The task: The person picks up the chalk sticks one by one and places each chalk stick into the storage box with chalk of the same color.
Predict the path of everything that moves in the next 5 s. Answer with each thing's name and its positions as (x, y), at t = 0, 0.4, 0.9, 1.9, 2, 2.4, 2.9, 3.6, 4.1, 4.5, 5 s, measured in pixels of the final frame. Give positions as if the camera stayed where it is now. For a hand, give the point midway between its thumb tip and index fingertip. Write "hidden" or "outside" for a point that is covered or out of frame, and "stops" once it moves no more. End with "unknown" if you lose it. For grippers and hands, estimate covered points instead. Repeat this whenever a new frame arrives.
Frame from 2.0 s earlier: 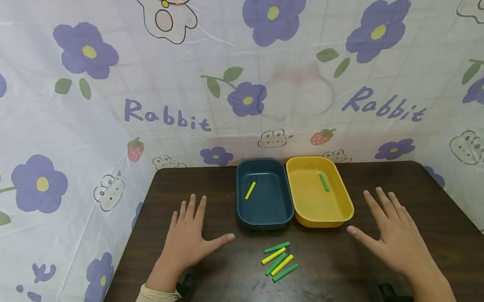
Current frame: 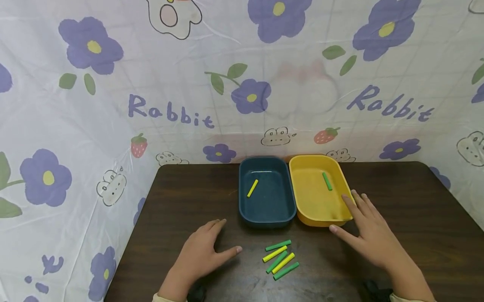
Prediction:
left hand: (238, 226) (244, 232) (254, 240) (268, 247) (269, 247) (272, 248) (278, 250) (284, 254) (281, 253) (280, 254) (283, 244)
right hand: (332, 203) (319, 203) (302, 203) (286, 195) (286, 195) unknown

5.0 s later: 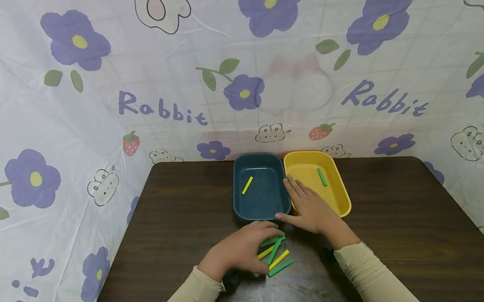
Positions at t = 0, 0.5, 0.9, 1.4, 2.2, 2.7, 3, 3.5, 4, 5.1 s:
yellow chalk stick: (279, 260) (279, 260) (279, 260) (279, 260) (279, 260) (277, 263) (279, 265) (284, 255) (280, 248) (259, 228)
green chalk stick: (275, 252) (273, 258) (271, 265) stops
left hand: (278, 241) (277, 249) (276, 253) (281, 254) (282, 254) (280, 254) (282, 254) (286, 244) (283, 238) (263, 222)

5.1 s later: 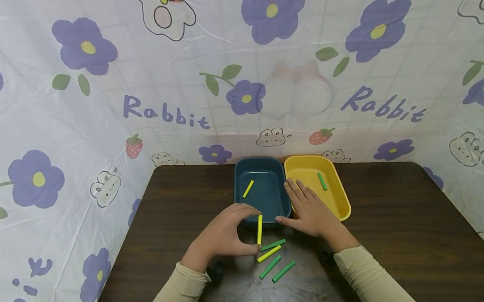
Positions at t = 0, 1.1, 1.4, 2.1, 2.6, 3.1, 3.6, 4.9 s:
yellow chalk stick: (259, 230) (253, 212) (250, 209) (265, 207) stops
left hand: (264, 224) (257, 206) (255, 203) (256, 210) (260, 222) (264, 239) (265, 246) (271, 245)

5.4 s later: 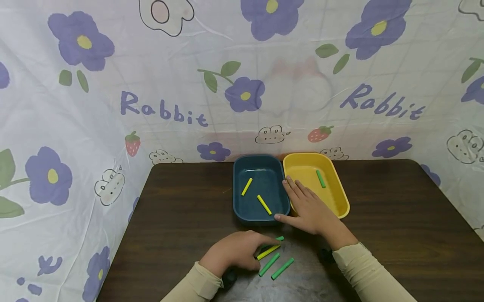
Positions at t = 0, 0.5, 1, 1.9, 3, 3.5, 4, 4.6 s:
yellow chalk stick: (268, 252) (268, 252) (270, 251) (269, 256) (269, 254) (268, 249) (266, 239) (260, 226)
left hand: (271, 245) (271, 244) (272, 243) (272, 247) (272, 245) (272, 240) (270, 233) (264, 220)

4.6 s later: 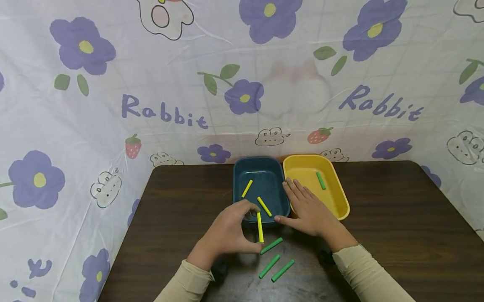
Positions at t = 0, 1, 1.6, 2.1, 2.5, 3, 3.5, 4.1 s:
yellow chalk stick: (260, 227) (252, 210) stops
left hand: (264, 222) (256, 206) (256, 201) (256, 202) (255, 204) (252, 204) (254, 209) (251, 217)

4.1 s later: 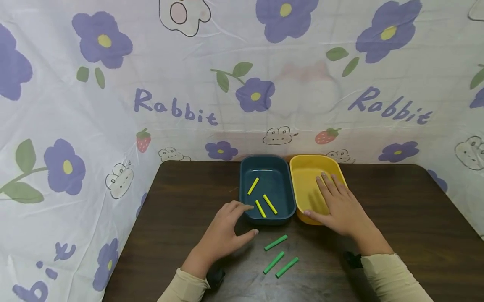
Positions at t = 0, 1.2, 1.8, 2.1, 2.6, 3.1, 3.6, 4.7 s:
left hand: (258, 214) (263, 223) (269, 228) (271, 230) (275, 236) (282, 243) (283, 248) (289, 253)
right hand: (309, 190) (323, 191) (323, 191) unknown

